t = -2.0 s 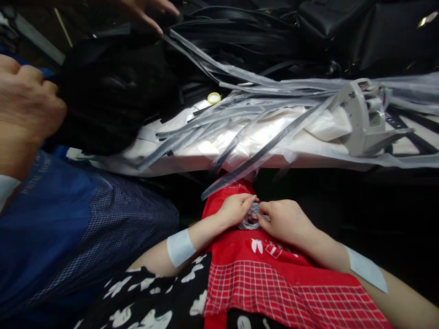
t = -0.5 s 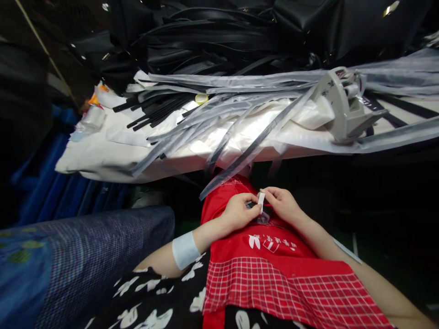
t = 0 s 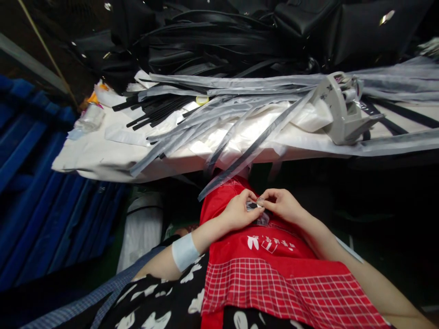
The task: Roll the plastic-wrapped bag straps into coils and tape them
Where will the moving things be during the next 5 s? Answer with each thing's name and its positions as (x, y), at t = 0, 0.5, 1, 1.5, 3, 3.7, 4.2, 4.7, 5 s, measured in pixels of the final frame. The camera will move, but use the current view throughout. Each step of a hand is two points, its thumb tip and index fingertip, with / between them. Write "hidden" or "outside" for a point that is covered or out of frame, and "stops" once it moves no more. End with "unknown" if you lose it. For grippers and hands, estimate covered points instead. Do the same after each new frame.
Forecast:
plastic-wrapped black strap: (258, 214) (264, 207) (267, 199) (270, 188) (178, 105) (168, 116) stops
plastic-wrapped black strap: (259, 142) (259, 142) (259, 142) (259, 142) (259, 142) (313, 155) (183, 203) (229, 184) (228, 182)
left hand: (263, 210)/(257, 203) (279, 195)/(275, 192) (273, 194)/(268, 190) (281, 185)/(274, 176) (221, 104)/(217, 98) (259, 225)/(260, 219) (181, 187)/(211, 167) (181, 159)/(208, 155) (231, 172)/(250, 170)
right hand: (257, 203)/(259, 205) (288, 204)/(278, 194) (375, 105)/(363, 116) (363, 135)/(367, 146) (262, 183)/(259, 189) (324, 125)/(304, 131) (230, 214)/(239, 227) unknown

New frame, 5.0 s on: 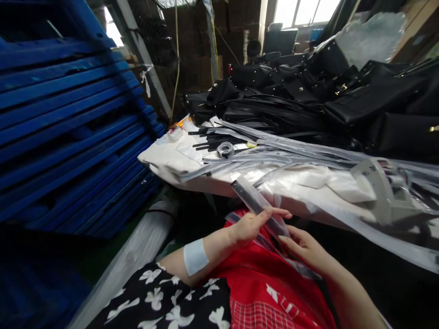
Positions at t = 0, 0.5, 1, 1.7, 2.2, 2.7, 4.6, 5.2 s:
plastic-wrapped black strap: (268, 215) (277, 240) (276, 218) (272, 198) (299, 230) (276, 145) (283, 212) (298, 219)
left hand: (272, 208)/(287, 213) (257, 242)/(247, 253) (276, 186)/(283, 185) (273, 203)/(284, 180) (298, 218)/(283, 247) (231, 105)/(257, 120) unknown
right hand: (282, 239)/(272, 235) (303, 262)/(299, 257) (285, 254)/(274, 267) unknown

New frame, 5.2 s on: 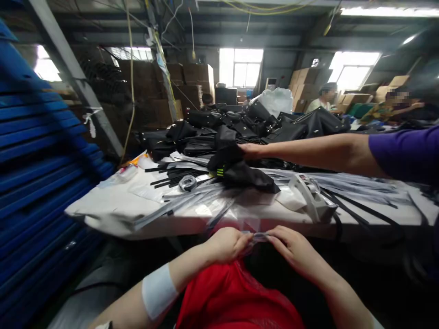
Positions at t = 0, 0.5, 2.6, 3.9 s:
plastic-wrapped black strap: (187, 183) (187, 183) (182, 138) (199, 165)
plastic-wrapped black strap: (257, 239) (249, 227) hidden (181, 255)
left hand: (255, 237)/(242, 260) (237, 211)/(254, 229) unknown
right hand: (268, 239)/(266, 245) (259, 235)/(246, 239) (178, 155)/(181, 152) (202, 172)/(202, 170)

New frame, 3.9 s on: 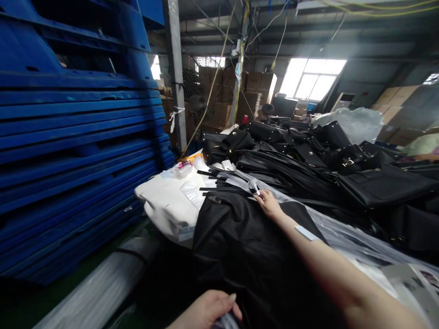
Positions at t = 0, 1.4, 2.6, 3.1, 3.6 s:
plastic-wrapped black strap: (254, 187) (256, 277) (231, 327) (221, 211) (213, 181)
plastic-wrapped black strap: (225, 323) (218, 328) outside (164, 257) (160, 208)
black fabric apron: (254, 256) (250, 282) (218, 283) (195, 237) (192, 165)
left hand: (236, 293)/(240, 321) (233, 268)/(224, 294) (185, 278)/(204, 280) unknown
right hand: (255, 197)/(255, 194) (268, 291)/(267, 309) outside (236, 214)/(228, 208) (222, 191)/(216, 188)

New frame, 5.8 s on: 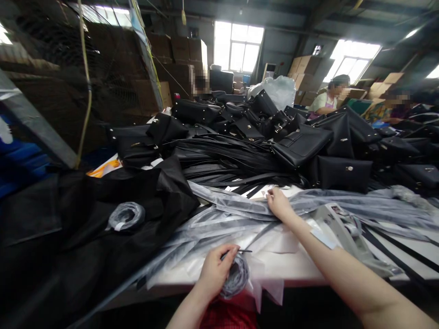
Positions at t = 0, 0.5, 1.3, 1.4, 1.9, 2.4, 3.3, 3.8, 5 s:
plastic-wrapped black strap: (234, 273) (234, 275) outside outside outside outside outside outside outside
white paper strip: hidden (274, 189) (281, 308) outside outside hidden hidden outside outside
left hand: (238, 248)/(240, 250) (238, 250)/(240, 251) outside outside outside outside outside outside outside
right hand: (267, 196)/(267, 196) (263, 177)/(266, 176) (303, 327)/outside outside outside outside outside (276, 328)/outside outside

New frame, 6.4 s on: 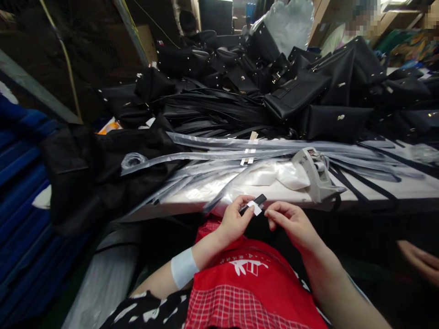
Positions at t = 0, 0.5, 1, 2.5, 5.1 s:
plastic-wrapped black strap: (252, 209) (236, 204) (228, 216) (126, 148) (126, 148)
plastic-wrapped black strap: (223, 190) (223, 190) (223, 190) hidden (293, 234)
white paper strip: (255, 207) (236, 200) (230, 215) hidden hidden
left hand: (254, 208)/(254, 201) (241, 202)/(241, 199) (234, 218)/(230, 206) (240, 184)/(238, 183) (279, 199)/(293, 199)
right hand: (267, 211)/(267, 217) (243, 213)/(244, 218) unknown

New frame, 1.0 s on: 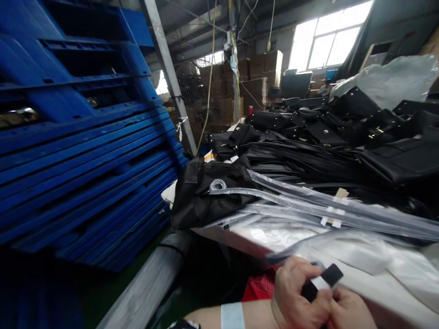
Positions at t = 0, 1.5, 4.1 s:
plastic-wrapped black strap: (321, 285) (226, 176) (226, 176)
plastic-wrapped black strap: (298, 245) hidden outside
left hand: (326, 292)/(321, 272) (323, 247)/(318, 244) (421, 308)/outside

